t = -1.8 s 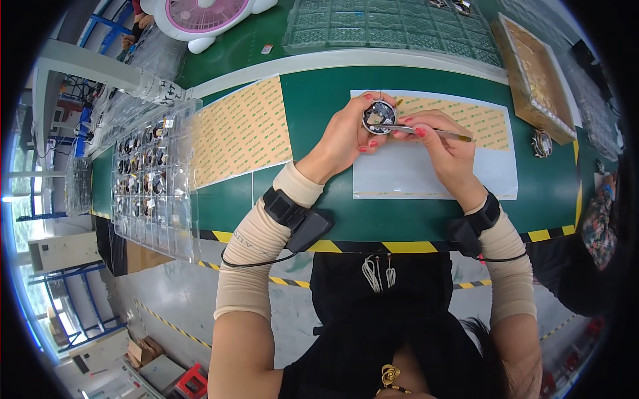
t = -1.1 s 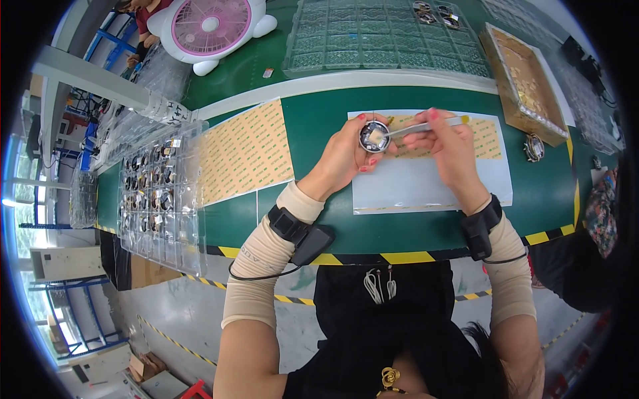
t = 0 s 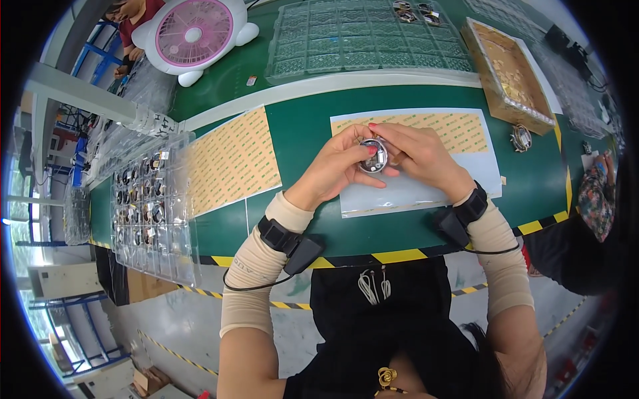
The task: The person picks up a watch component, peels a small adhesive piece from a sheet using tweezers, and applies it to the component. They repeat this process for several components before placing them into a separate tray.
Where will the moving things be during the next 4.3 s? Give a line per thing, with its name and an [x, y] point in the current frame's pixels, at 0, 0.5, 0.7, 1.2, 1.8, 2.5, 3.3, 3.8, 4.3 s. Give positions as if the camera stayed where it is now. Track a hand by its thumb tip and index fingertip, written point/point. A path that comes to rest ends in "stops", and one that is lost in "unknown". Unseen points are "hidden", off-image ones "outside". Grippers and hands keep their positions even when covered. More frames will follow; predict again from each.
round watch component: [372, 156] [378, 162] [374, 159] [371, 158] [368, 145] [367, 138] [363, 134] [362, 135] [360, 138]
metal tweezers with yellow end: hidden hidden hidden [400, 160] [410, 160] [412, 148] [414, 135] [415, 130] [412, 134]
left hand: [370, 145]/[378, 138] [373, 147]/[386, 130] [370, 146]/[382, 131] [367, 145]/[381, 137] [357, 137]/[372, 131] [354, 132]/[371, 126] [350, 125]/[367, 119] [353, 125]/[371, 121] [349, 122]/[372, 126]
right hand: [392, 148]/[376, 127] [399, 143]/[393, 129] [399, 146]/[387, 130] [393, 148]/[387, 135] [398, 143]/[393, 132] [410, 123]/[405, 116] [405, 135]/[398, 130] [409, 125]/[400, 124] [407, 127]/[397, 124]

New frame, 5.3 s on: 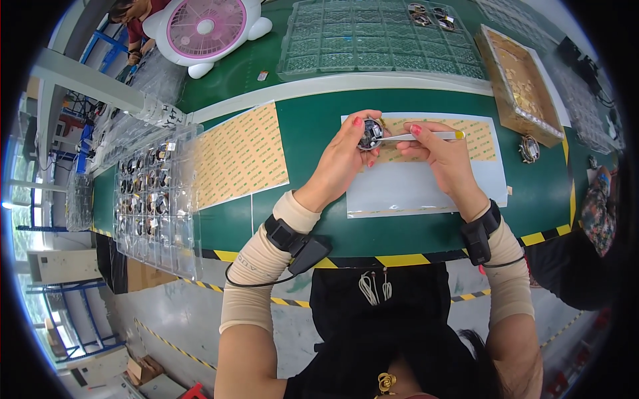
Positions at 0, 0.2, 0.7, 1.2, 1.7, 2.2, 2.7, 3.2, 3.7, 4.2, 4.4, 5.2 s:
round watch component: [369, 134] [375, 139] [367, 131] [365, 133] [378, 150] [378, 166] [378, 158] stops
metal tweezers with yellow end: [419, 137] [415, 138] [422, 136] [429, 136] [396, 181] [390, 190] [399, 171] [392, 189] [397, 181] [405, 167] [407, 162] [400, 171]
left hand: [357, 119]/[379, 115] [362, 121]/[386, 121] [354, 117]/[377, 113] [348, 114]/[376, 115] [367, 124]/[393, 139] [375, 133]/[392, 165] [367, 126]/[394, 150] [369, 128]/[394, 150] [366, 125]/[397, 148] [374, 129]/[402, 144] [384, 151]/[398, 137] [378, 171]/[395, 144]
right hand: [417, 128]/[406, 123] [416, 129]/[404, 123] [418, 128]/[407, 123] [431, 128]/[422, 113] [399, 165]/[387, 155] [393, 172]/[388, 166] [398, 159]/[396, 152] [395, 169]/[387, 164] [391, 162]/[391, 159] [391, 157]/[393, 152] [393, 156]/[395, 148] [396, 162]/[393, 157]

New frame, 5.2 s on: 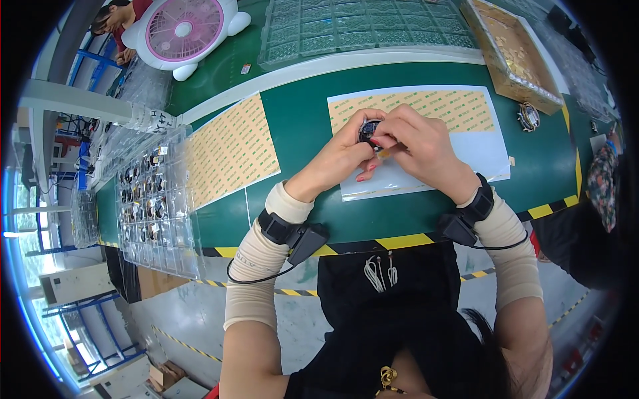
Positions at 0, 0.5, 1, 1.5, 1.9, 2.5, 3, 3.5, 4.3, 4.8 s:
round watch component: [371, 134] [371, 130] [373, 132] [370, 127] [352, 123] [354, 122] [354, 121] [356, 122] [356, 122] [350, 121]
metal tweezers with yellow end: [392, 149] [398, 132] [394, 142] [422, 115] [546, 94] [519, 163] [551, 76] [536, 55] hidden hidden
small yellow film piece: hidden hidden hidden [386, 112] [493, 76] hidden hidden hidden hidden hidden
left hand: [370, 150]/[385, 121] [370, 141]/[386, 113] [369, 139]/[390, 120] [364, 132]/[384, 112] [352, 126]/[365, 107] [352, 126]/[365, 105] [355, 125]/[366, 105] [357, 125]/[369, 107] [354, 125]/[367, 107] [351, 121]/[362, 105]
right hand: [388, 140]/[383, 135] [387, 132]/[386, 123] [386, 137]/[386, 130] [397, 110]/[392, 112] [511, 89]/[499, 89] [514, 161]/[517, 158] [542, 77]/[545, 77] [525, 57]/[529, 54] [532, 59]/[523, 46] [527, 47]/[524, 42]

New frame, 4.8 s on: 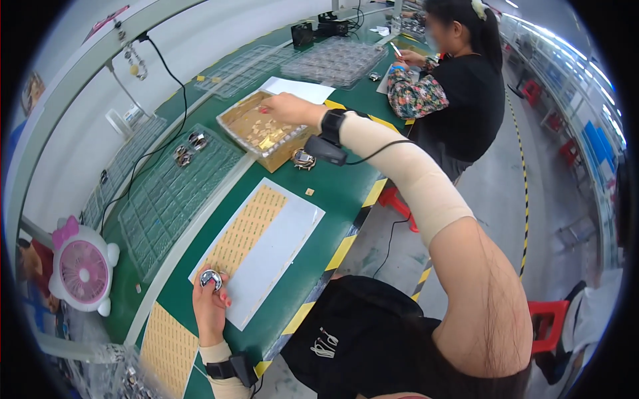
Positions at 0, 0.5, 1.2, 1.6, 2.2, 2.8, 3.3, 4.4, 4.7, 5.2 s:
round watch component: [211, 281] [212, 278] [211, 281] [211, 281] [212, 282] [214, 278] [212, 279] [216, 234] [217, 248] [221, 250]
metal tweezers with yellow end: hidden hidden [287, 100] [313, 115] [316, 120] hidden hidden [330, 200] [316, 220] [322, 227]
right hand: [266, 114]/[263, 112] [295, 137]/[282, 135] [286, 113]/[286, 114] [304, 143]/[297, 138] [311, 131]/[309, 129] [280, 114]/[285, 111] [268, 94]/[270, 91] [316, 195]/[309, 199] [315, 208]/[310, 215] [318, 218]/[318, 224]

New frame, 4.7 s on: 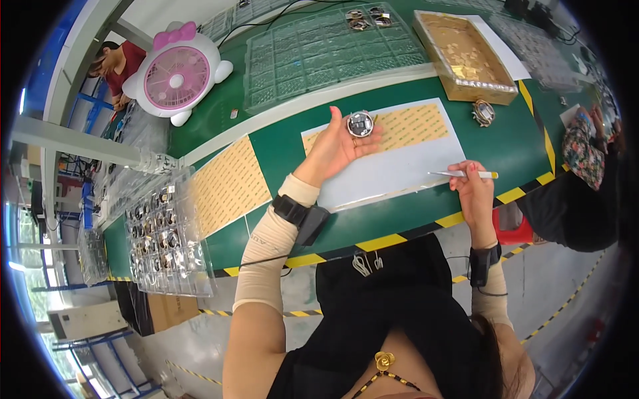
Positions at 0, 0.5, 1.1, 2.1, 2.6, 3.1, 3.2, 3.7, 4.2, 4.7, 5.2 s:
round watch component: [359, 124] [360, 127] hidden [345, 116] [338, 115] [337, 115] [336, 116] [362, 126] [471, 200] hidden hidden
metal tweezers with yellow end: [463, 174] [462, 184] [463, 182] [459, 182] [459, 180] [457, 179] [457, 179] [495, 213] [532, 197] [559, 159] [556, 154]
white sheet half covered with tan adhesive pieces: [389, 154] [389, 154] [389, 154] [389, 154] [389, 154] [389, 154] [389, 154] [389, 154] [389, 154] [382, 143] [372, 144]
right hand: [470, 163]/[461, 165] [466, 173]/[460, 178] [464, 174]/[457, 177] [456, 174]/[449, 176] [454, 171]/[447, 172] [453, 170]/[446, 172] [452, 171]/[445, 173] [496, 207]/[489, 205] [539, 195]/[534, 188] [562, 152]/[557, 148] [557, 147]/[552, 147]

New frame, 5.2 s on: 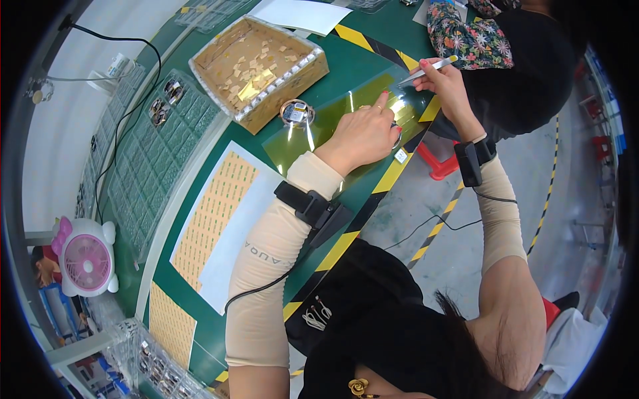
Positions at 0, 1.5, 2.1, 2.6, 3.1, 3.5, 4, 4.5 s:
round watch component: hidden [206, 238] [209, 237] [210, 234] [213, 244] [223, 241] [202, 244] [197, 247]
metal tweezers with yellow end: [427, 70] [219, 205] [220, 205] [220, 217] [229, 248] [226, 230] [282, 162] [385, 110]
translucent yellow film sheet: [339, 135] [266, 229] [266, 229] [266, 229] [266, 229] [266, 229] [266, 229] [350, 117]
small yellow film piece: hidden [206, 246] [210, 242] [214, 243] [218, 244] [222, 245] hidden hidden
left hand: [394, 130]/[384, 120] [185, 239]/[202, 224] [188, 237]/[204, 221] [209, 238]/[205, 218] [222, 250]/[213, 224] [225, 250]/[222, 228] [202, 248]/[202, 230] [198, 247]/[198, 229]
right hand: [422, 61]/[417, 65] [208, 204]/[207, 203] [210, 204]/[210, 202] [211, 221]/[206, 216] [222, 232]/[204, 242] [212, 224]/[204, 225] [263, 159]/[255, 150] [382, 111]/[382, 97]

